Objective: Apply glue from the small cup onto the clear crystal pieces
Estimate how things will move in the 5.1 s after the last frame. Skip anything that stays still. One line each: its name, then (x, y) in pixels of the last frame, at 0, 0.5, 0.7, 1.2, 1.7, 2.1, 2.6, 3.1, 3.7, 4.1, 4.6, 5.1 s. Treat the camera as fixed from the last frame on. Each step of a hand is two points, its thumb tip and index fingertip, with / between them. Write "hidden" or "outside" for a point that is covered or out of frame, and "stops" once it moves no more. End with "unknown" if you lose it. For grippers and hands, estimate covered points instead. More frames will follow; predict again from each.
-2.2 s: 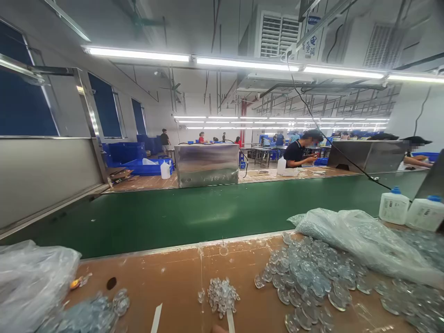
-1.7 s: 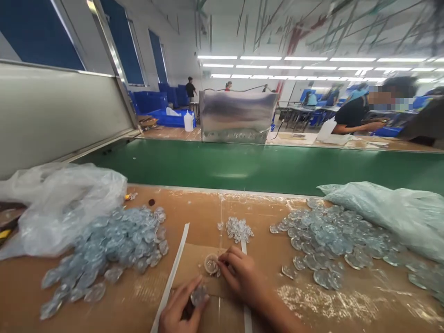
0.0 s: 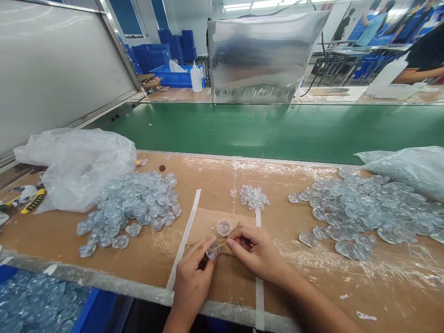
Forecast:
clear faceted crystal piece: (212, 252) (212, 250) (212, 251) (214, 250) (213, 250) (213, 250) (213, 251) (214, 251) (214, 254) (215, 253) (220, 259) (222, 264)
thin wooden glue stick: (224, 243) (225, 244) (225, 243) (225, 241) (226, 240) (226, 240) (236, 229) hidden hidden hidden hidden hidden
small clear plastic fitting: (233, 193) (233, 193) (233, 193) (233, 193) (233, 193) (233, 193) (233, 193) (233, 193) (232, 209) (231, 221) (230, 239) (221, 261)
left hand: (212, 251)/(216, 239) (211, 251)/(216, 238) (213, 251)/(216, 238) (217, 251)/(215, 237) (217, 251)/(215, 239) (219, 252)/(216, 240) (219, 252)/(215, 239) (218, 252)/(216, 240) (217, 255)/(217, 243) (218, 255)/(219, 244) (223, 261)/(224, 247) (226, 265)/(229, 252)
right hand: (229, 240)/(229, 248) (230, 241)/(231, 249) (231, 240)/(232, 248) (229, 238)/(231, 248) (233, 238)/(234, 246) (233, 237)/(234, 244) (239, 228)/(240, 236) (248, 211)/(244, 213) (233, 197)/(233, 199) (241, 212)/(240, 214) (231, 236)/(232, 238) (223, 259)/(226, 259)

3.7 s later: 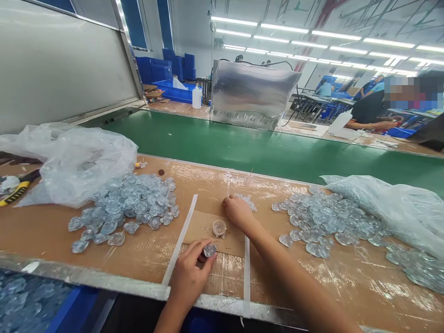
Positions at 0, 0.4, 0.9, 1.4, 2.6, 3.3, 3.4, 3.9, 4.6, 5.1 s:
clear faceted crystal piece: (210, 250) (211, 249) (216, 254) (219, 255) (243, 234) (311, 202) hidden hidden hidden hidden
clear faceted crystal piece: hidden hidden hidden hidden hidden (151, 231) (152, 234) (170, 249) (218, 252) (219, 252)
small clear plastic fitting: (229, 209) (228, 219) (228, 233) (222, 246) hidden hidden hidden hidden hidden hidden
left hand: (212, 251)/(213, 240) (214, 251)/(215, 241) (218, 256)/(220, 243) (221, 258)/(224, 247) (202, 252)/(204, 239) (158, 225)/(154, 217) (159, 229)/(153, 223) (180, 250)/(177, 241) (220, 255)/(220, 244) (220, 255)/(222, 243)
right hand: (227, 203)/(226, 205) (233, 216)/(232, 218) (227, 232)/(227, 236) (222, 246)/(223, 251) (239, 244)/(233, 236) (302, 199)/(304, 196) (298, 201)/(300, 198) (255, 206)/(251, 207) (223, 229)/(219, 230) (226, 227)/(221, 227)

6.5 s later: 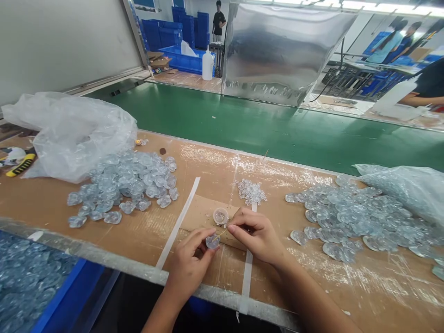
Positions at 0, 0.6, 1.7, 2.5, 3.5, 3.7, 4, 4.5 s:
thin wooden glue stick: (224, 231) (224, 232) (224, 229) (236, 214) hidden hidden hidden hidden
small clear plastic fitting: hidden hidden hidden hidden hidden hidden (224, 226) (212, 240)
right hand: (229, 226)/(226, 233) (229, 227)/(228, 235) (230, 227)/(224, 230) (241, 214)/(236, 219) (236, 182)/(234, 185) (239, 185)/(234, 185) (230, 228)/(222, 227) (216, 240)/(212, 245)

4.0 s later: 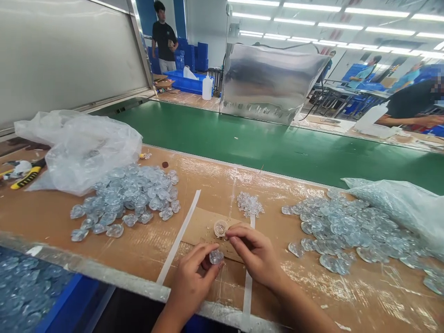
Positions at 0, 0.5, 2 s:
clear faceted crystal piece: (216, 256) (216, 257) (221, 269)
small clear plastic fitting: (226, 237) (215, 251) hidden
left hand: (219, 259)/(221, 246) (216, 258)/(224, 248) (222, 273)/(228, 261)
right hand: (232, 239)/(225, 238) (219, 251)/(215, 256) (215, 278)/(208, 281)

